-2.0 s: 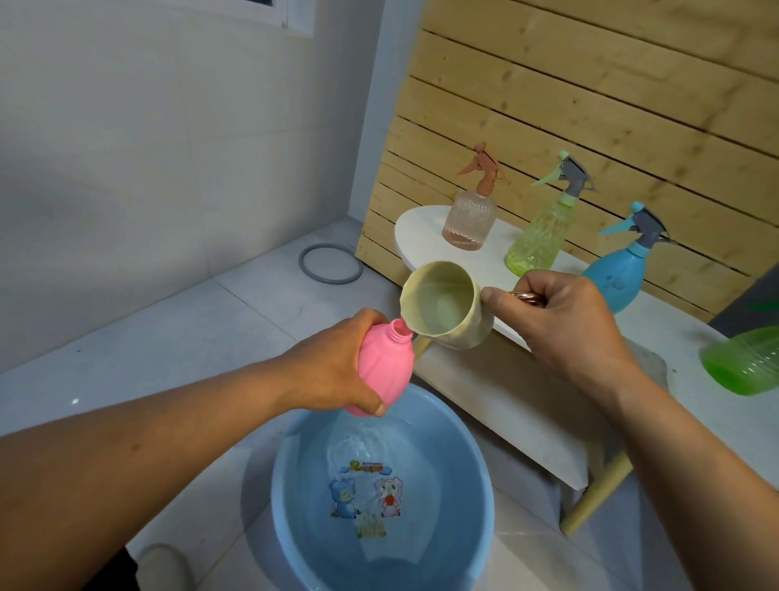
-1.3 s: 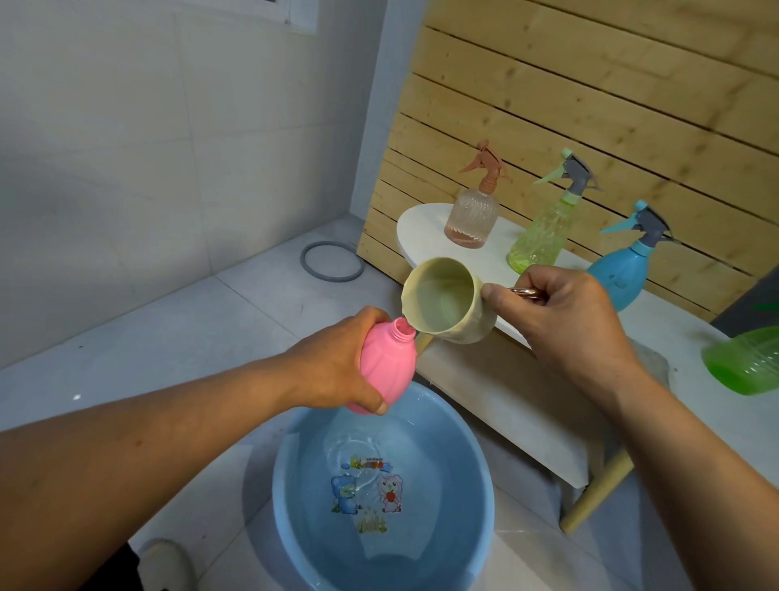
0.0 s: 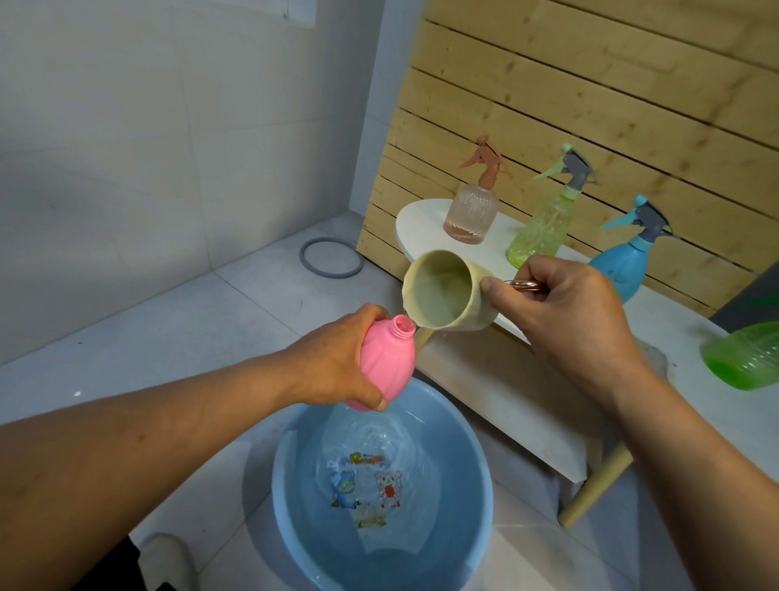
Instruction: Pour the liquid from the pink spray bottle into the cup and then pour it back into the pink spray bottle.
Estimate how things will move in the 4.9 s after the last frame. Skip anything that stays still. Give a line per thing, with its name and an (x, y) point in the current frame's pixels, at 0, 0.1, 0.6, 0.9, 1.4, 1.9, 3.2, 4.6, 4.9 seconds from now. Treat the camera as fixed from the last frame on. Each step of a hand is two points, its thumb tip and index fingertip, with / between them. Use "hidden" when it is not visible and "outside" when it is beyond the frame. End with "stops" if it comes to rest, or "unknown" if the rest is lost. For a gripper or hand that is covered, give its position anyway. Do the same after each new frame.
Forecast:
pink spray bottle: (387, 361) (388, 361) (387, 363) (387, 363) (387, 364) (387, 364) (388, 364) (415, 361) (404, 366)
cream cup with metal ring handle: (449, 291) (450, 292) (449, 292) (449, 291) (449, 290) (449, 288) (446, 277) (415, 440) (407, 438)
left hand: (387, 410)/(392, 322) (388, 411)/(393, 322) (388, 413)/(394, 323) (389, 413)/(394, 324) (388, 413)/(393, 324) (389, 413)/(394, 325) (393, 412)/(396, 324) (434, 405)/(416, 326) (421, 413)/(408, 336)
right hand: (487, 279)/(523, 310) (488, 279)/(525, 310) (487, 280)/(525, 310) (487, 281)/(525, 308) (484, 282)/(527, 311) (484, 283)/(522, 310) (472, 285)/(508, 309) (427, 444)/(425, 445) (419, 463)/(415, 457)

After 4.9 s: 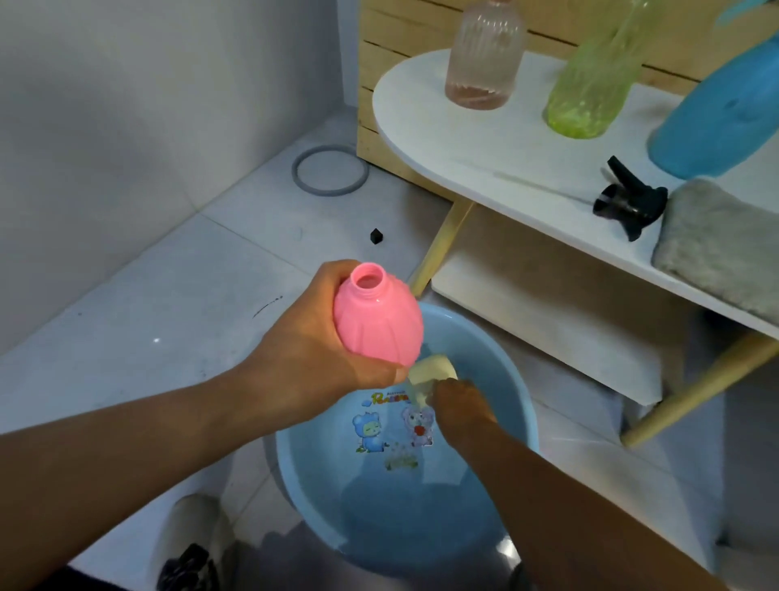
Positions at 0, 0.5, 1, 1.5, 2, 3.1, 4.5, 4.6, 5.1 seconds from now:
pink spray bottle: (379, 320) (355, 307) (293, 299) (327, 356) (343, 364) (349, 366) stops
cream cup with metal ring handle: (431, 377) (400, 391) (433, 321) (442, 207) (416, 243) (414, 257) (398, 250) stops
left hand: (411, 384)/(381, 274) (387, 364)/(348, 255) (329, 357)/(279, 232) (355, 431)/(325, 282) (368, 435)/(344, 297) (374, 442)/(350, 301) (374, 446)/(346, 302) (375, 445)/(348, 302) (375, 448)/(351, 308)
right hand: (446, 404)/(442, 395) (436, 388)/(443, 400) (485, 311)/(522, 358) (546, 161)/(654, 233) (510, 199)/(619, 277) (500, 218)/(593, 275) (487, 220)/(565, 275) (486, 225)/(567, 276) (488, 227)/(582, 292)

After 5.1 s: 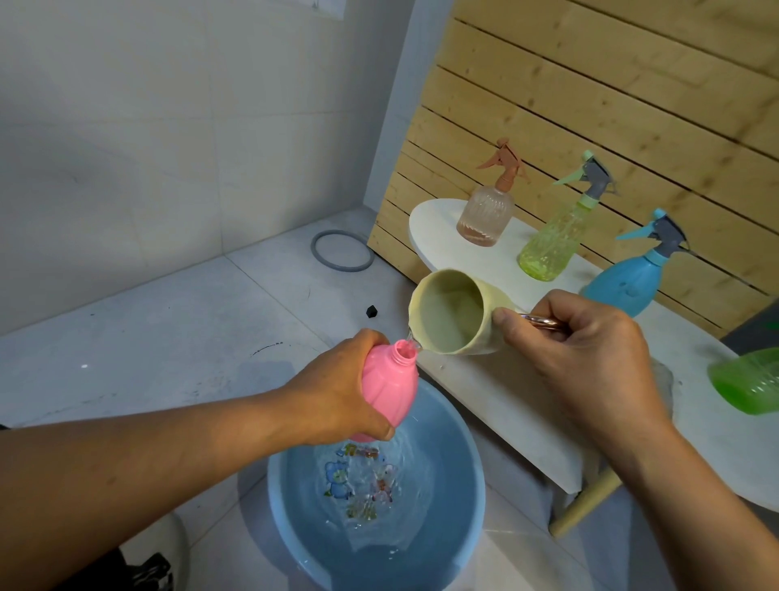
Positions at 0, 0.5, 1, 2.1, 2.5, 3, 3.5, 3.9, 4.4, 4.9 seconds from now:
pink spray bottle: (388, 386) (388, 388) (388, 390) (388, 391) (388, 391) (388, 389) (390, 364) (398, 351) (389, 337) (383, 339)
cream cup with metal ring handle: (459, 312) (460, 312) (459, 311) (458, 309) (454, 307) (448, 300) (454, 288) (433, 393) (410, 438) (379, 438)
left hand: (397, 440)/(396, 347) (398, 440)/(396, 347) (399, 445)/(398, 350) (398, 446)/(397, 351) (399, 447)/(398, 350) (401, 444)/(398, 348) (402, 411)/(395, 321) (416, 399)/(403, 309) (412, 379)/(389, 304) (407, 383)/(385, 308)
right hand: (502, 312)/(537, 348) (501, 313)/(536, 347) (497, 314)/(533, 347) (490, 318)/(529, 350) (481, 320)/(522, 351) (473, 318)/(513, 351) (499, 287)/(524, 337) (442, 373)/(445, 396) (417, 450)/(416, 448) (403, 434)/(403, 456)

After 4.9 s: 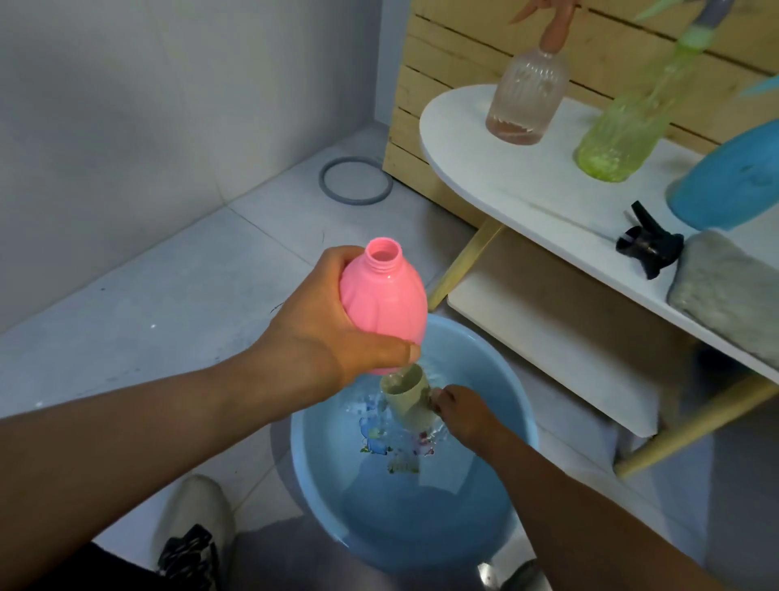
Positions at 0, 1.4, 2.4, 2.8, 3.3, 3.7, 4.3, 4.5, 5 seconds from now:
pink spray bottle: (383, 301) (391, 339) (392, 345) stops
cream cup with metal ring handle: (410, 397) (481, 226) (471, 246) stops
left hand: (423, 358)/(383, 255) (422, 396)/(390, 287) (424, 406)/(395, 289) (424, 407)/(394, 288) (426, 410)/(396, 290) stops
right hand: (437, 390)/(440, 415) (564, 207)/(644, 268) (554, 228)/(625, 277) (554, 226)/(616, 275) (562, 222)/(616, 271) (560, 223)/(615, 269) (551, 225)/(630, 282) (550, 223)/(631, 285) (548, 229)/(623, 282)

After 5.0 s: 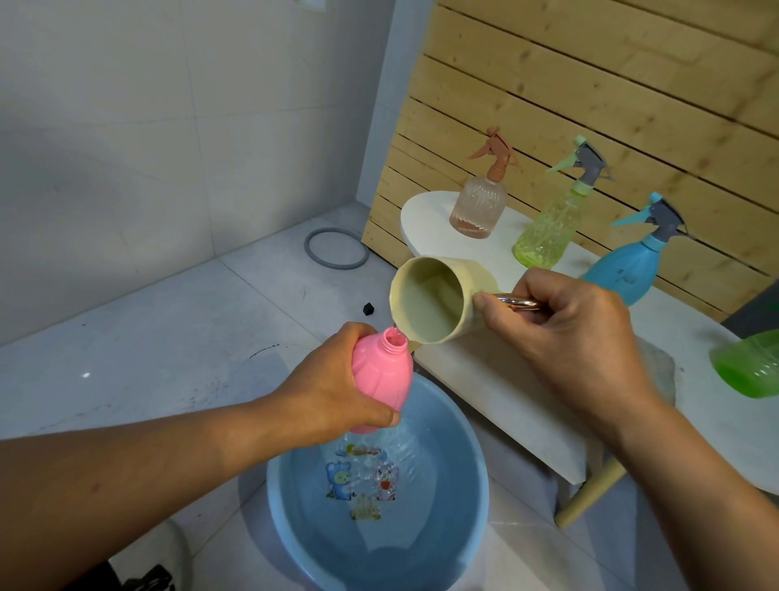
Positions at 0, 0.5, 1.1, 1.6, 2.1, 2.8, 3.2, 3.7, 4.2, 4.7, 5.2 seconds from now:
pink spray bottle: (382, 375) (382, 376) (383, 376) (382, 376) (382, 377) (383, 377) (381, 369) (375, 354) (381, 357) (397, 345) (405, 344)
cream cup with metal ring handle: (441, 299) (444, 300) (444, 299) (441, 300) (442, 297) (442, 294) (454, 316) (419, 382) (434, 335) (480, 185) (460, 204)
left hand: (404, 425)/(387, 336) (404, 425)/(386, 334) (404, 423)/(388, 335) (405, 424)/(387, 336) (406, 426)/(388, 337) (405, 426)/(387, 335) (403, 416)/(383, 329) (397, 396)/(377, 310) (404, 407)/(385, 313) (426, 396)/(404, 308) (434, 396)/(413, 309)
right hand: (484, 295)/(524, 328) (484, 296)/(523, 328) (480, 298)/(529, 332) (475, 300)/(522, 330) (473, 300)/(520, 326) (470, 300)/(518, 332) (487, 298)/(506, 337) (439, 423)/(434, 423) (456, 340)/(453, 364) (513, 217)/(501, 235) (491, 236)/(480, 252)

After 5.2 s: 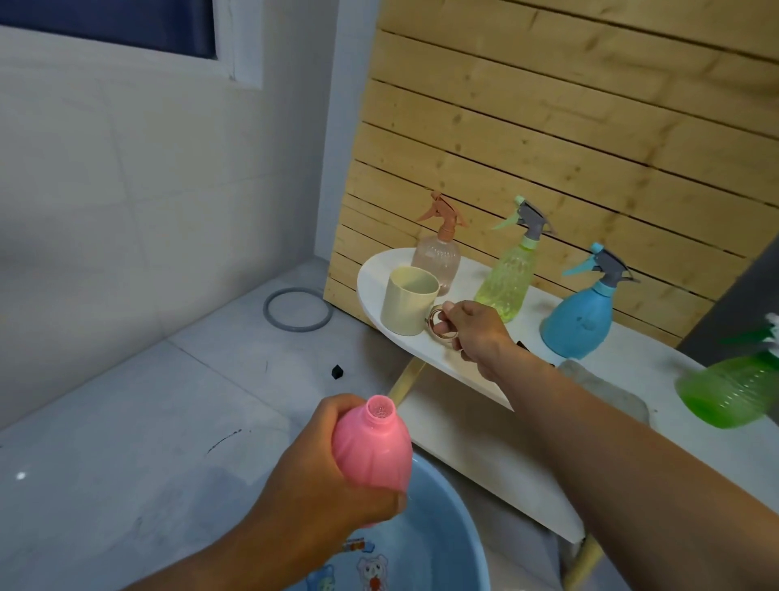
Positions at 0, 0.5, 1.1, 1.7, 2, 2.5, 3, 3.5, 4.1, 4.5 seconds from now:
pink spray bottle: (372, 453) (376, 454) (374, 444) (385, 441) (381, 442) (382, 454) (384, 448) (386, 456) (398, 444) (403, 417)
cream cup with metal ring handle: (410, 301) (410, 302) (418, 322) stops
black spray head with tube: hidden hidden (536, 376) (536, 369) (543, 352) (563, 274) (449, 344) (397, 420) (416, 392) (463, 354)
left hand: (411, 515)/(376, 407) (415, 520)/(379, 409) (411, 501)/(378, 405) (426, 496)/(386, 393) (418, 502)/(381, 391) (421, 512)/(387, 409) (424, 502)/(386, 400) (426, 508)/(387, 401) (437, 499)/(399, 385) (446, 474)/(403, 349)
right hand: (450, 302)/(441, 319) (448, 304)/(440, 321) (520, 374)/(535, 377) (515, 371)/(529, 377) (527, 344)/(536, 346) (505, 309)/(527, 277) (420, 380)/(430, 346) (406, 416)/(421, 328) (414, 394)/(423, 298) (431, 373)/(438, 270)

